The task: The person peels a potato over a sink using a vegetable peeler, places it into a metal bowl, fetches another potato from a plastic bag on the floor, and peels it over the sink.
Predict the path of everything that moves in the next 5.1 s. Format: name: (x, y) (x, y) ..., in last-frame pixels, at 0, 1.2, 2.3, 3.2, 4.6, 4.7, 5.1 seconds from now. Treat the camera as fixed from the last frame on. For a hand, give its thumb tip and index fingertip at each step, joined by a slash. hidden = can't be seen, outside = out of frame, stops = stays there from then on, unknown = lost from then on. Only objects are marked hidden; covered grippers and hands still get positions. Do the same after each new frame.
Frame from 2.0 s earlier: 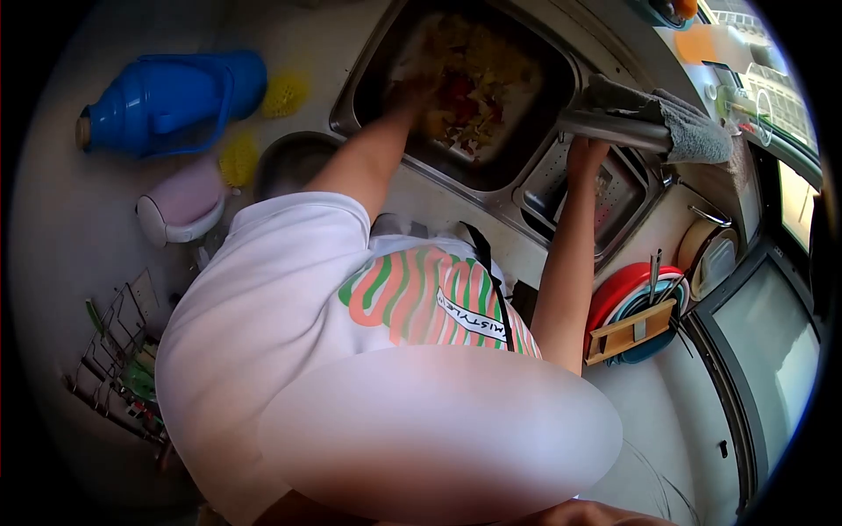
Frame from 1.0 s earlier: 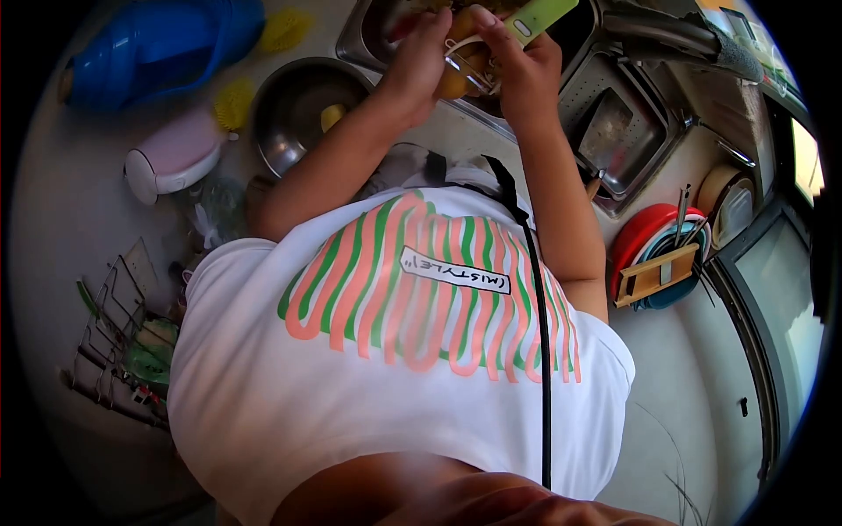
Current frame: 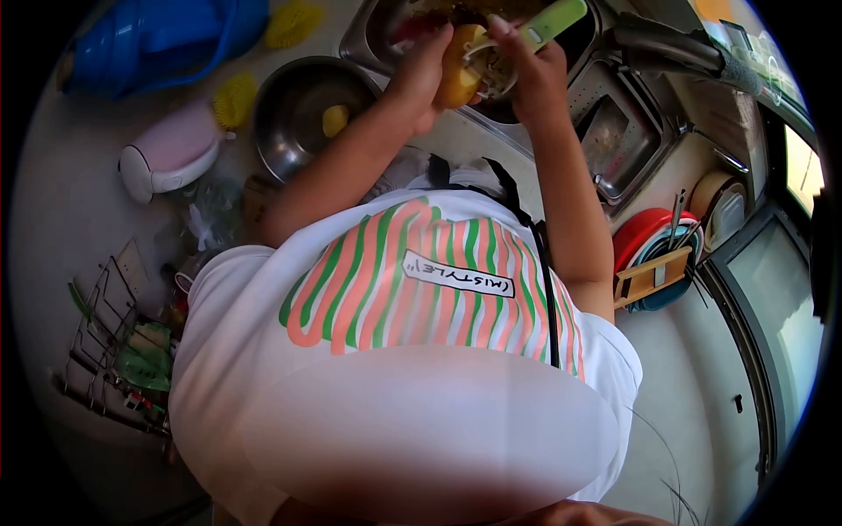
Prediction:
yellow potato: (460, 64) (475, 79) (477, 42) (471, 49) (468, 63) (466, 64) (464, 51)
green-handled vegetable peeler: (526, 38) (580, 24) (581, 14) (581, 15) (517, 35) (515, 34) (565, 26)
left hand: (445, 25)/(472, 35) (460, 37)/(485, 53) (454, 14)/(479, 28) (462, 23)/(483, 38) (451, 20)/(475, 29) (463, 15)/(488, 27) (456, 19)/(485, 36)
right hand: (499, 26)/(491, 29) (555, 7)/(550, 20) outside outside/(552, 7) (479, 21)/(478, 31) (482, 16)/(483, 31) (537, 4)/(536, 20)

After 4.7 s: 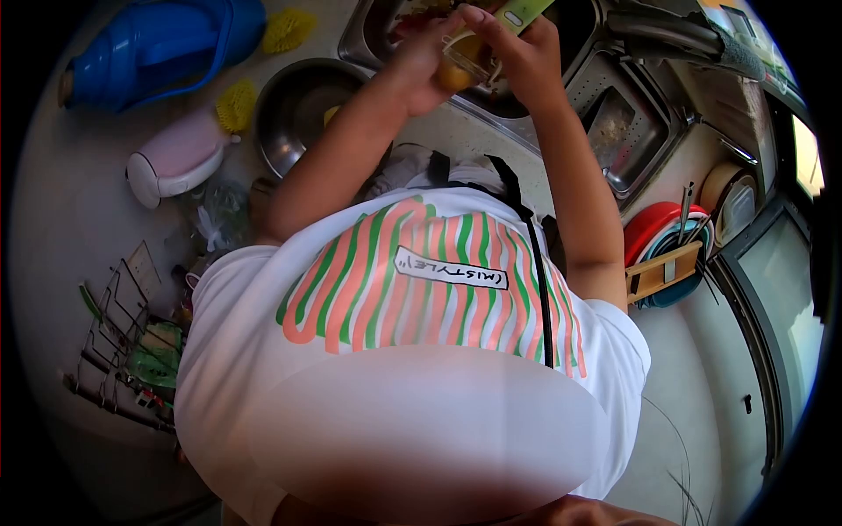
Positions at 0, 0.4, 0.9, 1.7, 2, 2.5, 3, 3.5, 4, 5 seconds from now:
yellow potato: (460, 59) (458, 47) (468, 64) (463, 60) (460, 54) (475, 68) (468, 65) (474, 67) (487, 78) (490, 61)
green-handled vegetable peeler: (505, 26) (558, 16) (576, 2) (506, 25) (577, 4) (571, 6) (525, 39) (528, 16) (556, 11) (557, 21)
left hand: (454, 10)/(481, 21) (446, 15)/(479, 30) (454, 33)/(487, 59) (445, 23)/(469, 28) (444, 22)/(480, 48) (459, 36)/(500, 57) (455, 25)/(483, 35) (458, 26)/(490, 47) (504, 100)/(505, 68) (501, 87)/(482, 43)
right hand: (469, 10)/(472, 25) outside/(529, 12) outside/(560, 5) (476, 15)/(472, 23) outside outside/(545, 7) (494, 31)/(498, 34) outside/(505, 15) outside (547, 2)/(527, 3)

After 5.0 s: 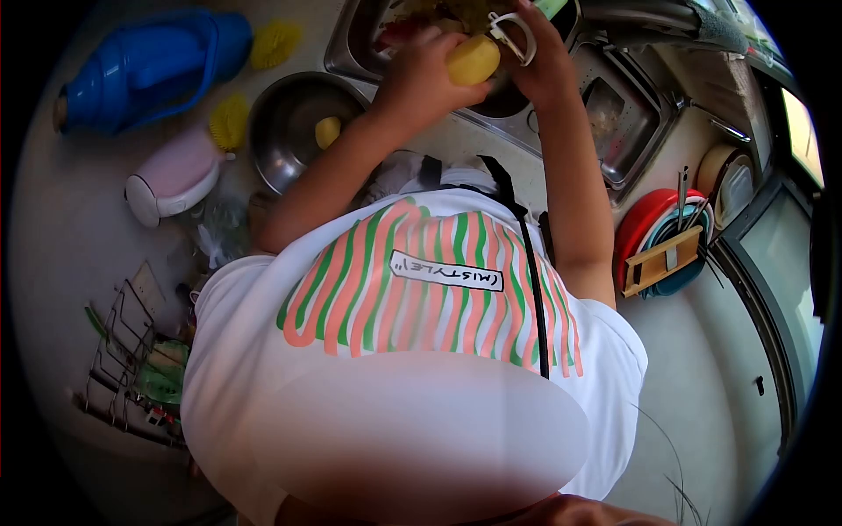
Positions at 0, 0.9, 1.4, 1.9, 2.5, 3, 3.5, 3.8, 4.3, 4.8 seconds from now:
yellow potato: (471, 62) (470, 62) (473, 65) (465, 66) (460, 75) (465, 72) (470, 86) (463, 85) (460, 66) (470, 64)
green-handled vegetable peeler: (535, 16) (527, 17) (560, 20) (563, 23) (542, 21) (562, 9) (520, 25) (510, 29) (564, 32) (527, 40)
left hand: (484, 86)/(461, 44) (490, 91)/(473, 49) (497, 90)/(479, 51) (482, 98)/(472, 53) (477, 86)/(479, 54) (487, 106)/(480, 82) (493, 105)/(496, 89) (481, 97)/(489, 86) (477, 92)/(468, 62) (492, 101)/(485, 52)
right hand: outside/(504, 1) outside/(503, 6) (531, 2)/(537, 12) (541, 5)/(541, 22) (525, 1)/(530, 10) outside/(541, 6) (492, 13)/(495, 25) (488, 17)/(493, 33) (543, 14)/(543, 23) (496, 30)/(496, 34)

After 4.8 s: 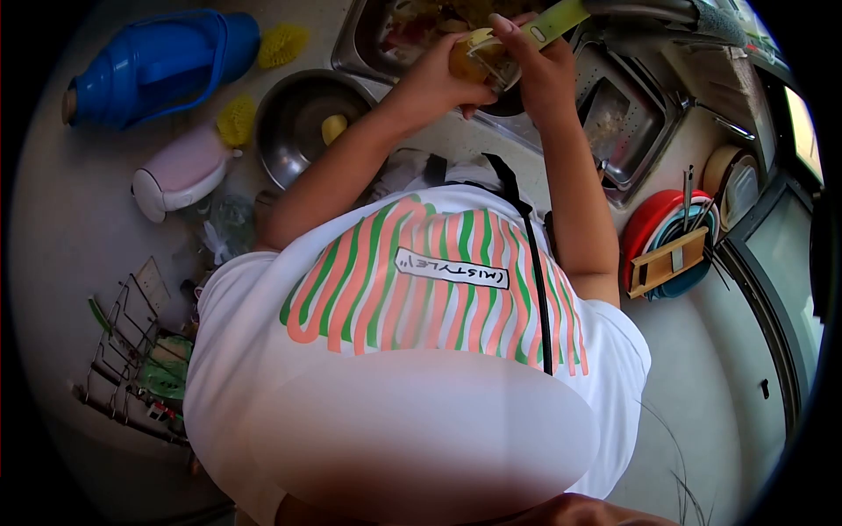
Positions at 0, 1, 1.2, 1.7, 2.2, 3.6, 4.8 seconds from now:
yellow potato: (474, 60) (458, 62) (457, 64) (471, 42) (477, 79) (469, 58) (468, 60)
green-handled vegetable peeler: (529, 37) (500, 17) (507, 13) (522, 39) (542, 37) (541, 15) (541, 11)
left hand: (496, 97)/(489, 49) (464, 90)/(451, 55) (462, 95)/(443, 54) (478, 52)/(456, 20) (499, 99)/(469, 55) (478, 88)/(461, 85) (481, 96)/(464, 97)
right hand: (499, 26)/(498, 31) (473, 1)/(478, 15) (479, 0)/(484, 18) (529, 18)/(500, 19) (542, 12)/(500, 11) outside/(498, 7) outside

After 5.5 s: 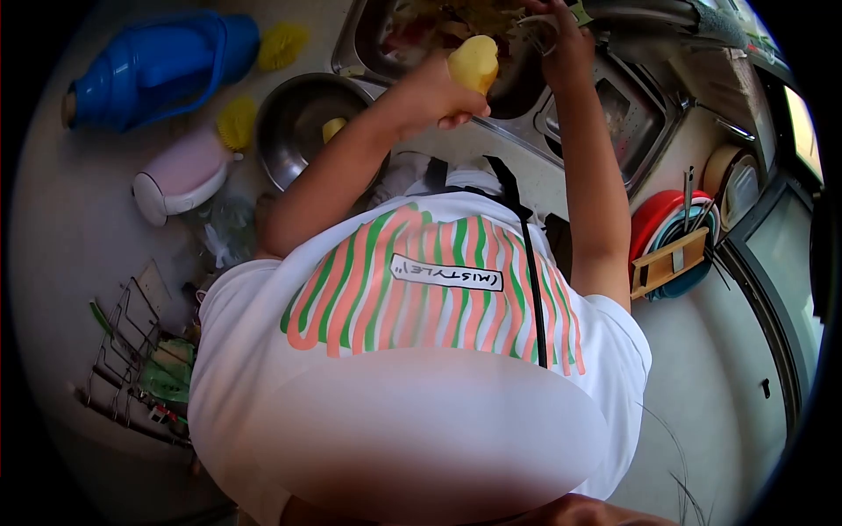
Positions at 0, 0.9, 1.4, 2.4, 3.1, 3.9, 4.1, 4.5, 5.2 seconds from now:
yellow potato: (472, 67) (474, 55) (465, 62) (464, 61) (462, 59) (467, 51) (465, 43) (455, 54) (458, 48)
green-handled vegetable peeler: (564, 18) (542, 23) (497, 23) (558, 19) (534, 14) (505, 16) (535, 14) (504, 23) (539, 15)
left hand: (486, 109)/(481, 101) (489, 78)/(475, 26) (489, 94)/(490, 31) (474, 100)/(487, 58) (474, 93)/(470, 54) (484, 76)/(468, 32) (478, 79)/(469, 40) (477, 80)/(468, 33) (474, 85)/(468, 40)
right hand: outside/(530, 3) outside/(512, 5) (461, 13)/(463, 19) outside outside outside outside outside/(459, 7) outside

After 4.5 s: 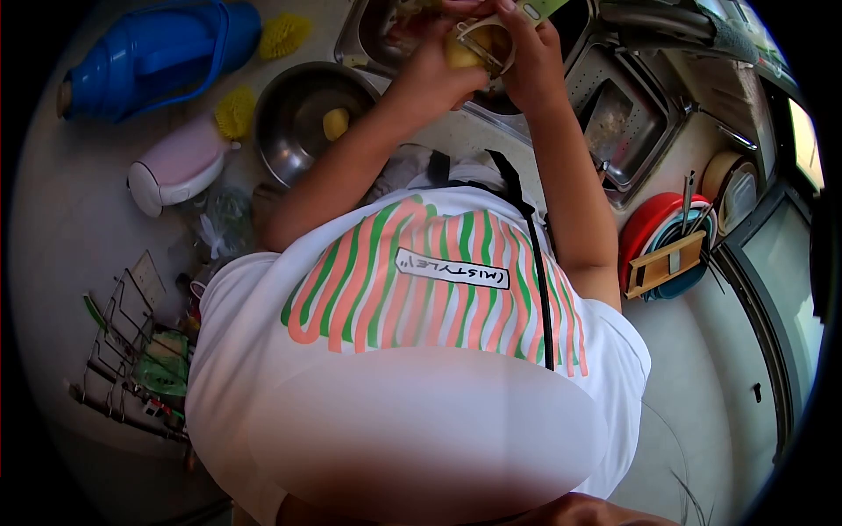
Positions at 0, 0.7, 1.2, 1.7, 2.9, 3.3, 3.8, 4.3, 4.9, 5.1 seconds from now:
yellow potato: (466, 49) (469, 42) (457, 51) (448, 46) (449, 60) (454, 63) (468, 51) (476, 63) (477, 57) (478, 65)
green-handled vegetable peeler: (518, 20) (553, 14) (497, 12) (490, 9) (496, 13) (501, 16) (548, 14) (566, 17) (579, 20) (536, 18)
left hand: (487, 76)/(479, 28) (484, 81)/(479, 35) (473, 77)/(460, 25) (470, 70)/(460, 28) (471, 72)/(472, 52) (477, 75)/(474, 67) (491, 75)/(482, 61) (496, 82)/(493, 65) (488, 82)/(482, 65) (494, 83)/(493, 70)
right hand: outside/(472, 1) outside outside outside outside/(454, 4) outside/(460, 5) outside outside outside outside

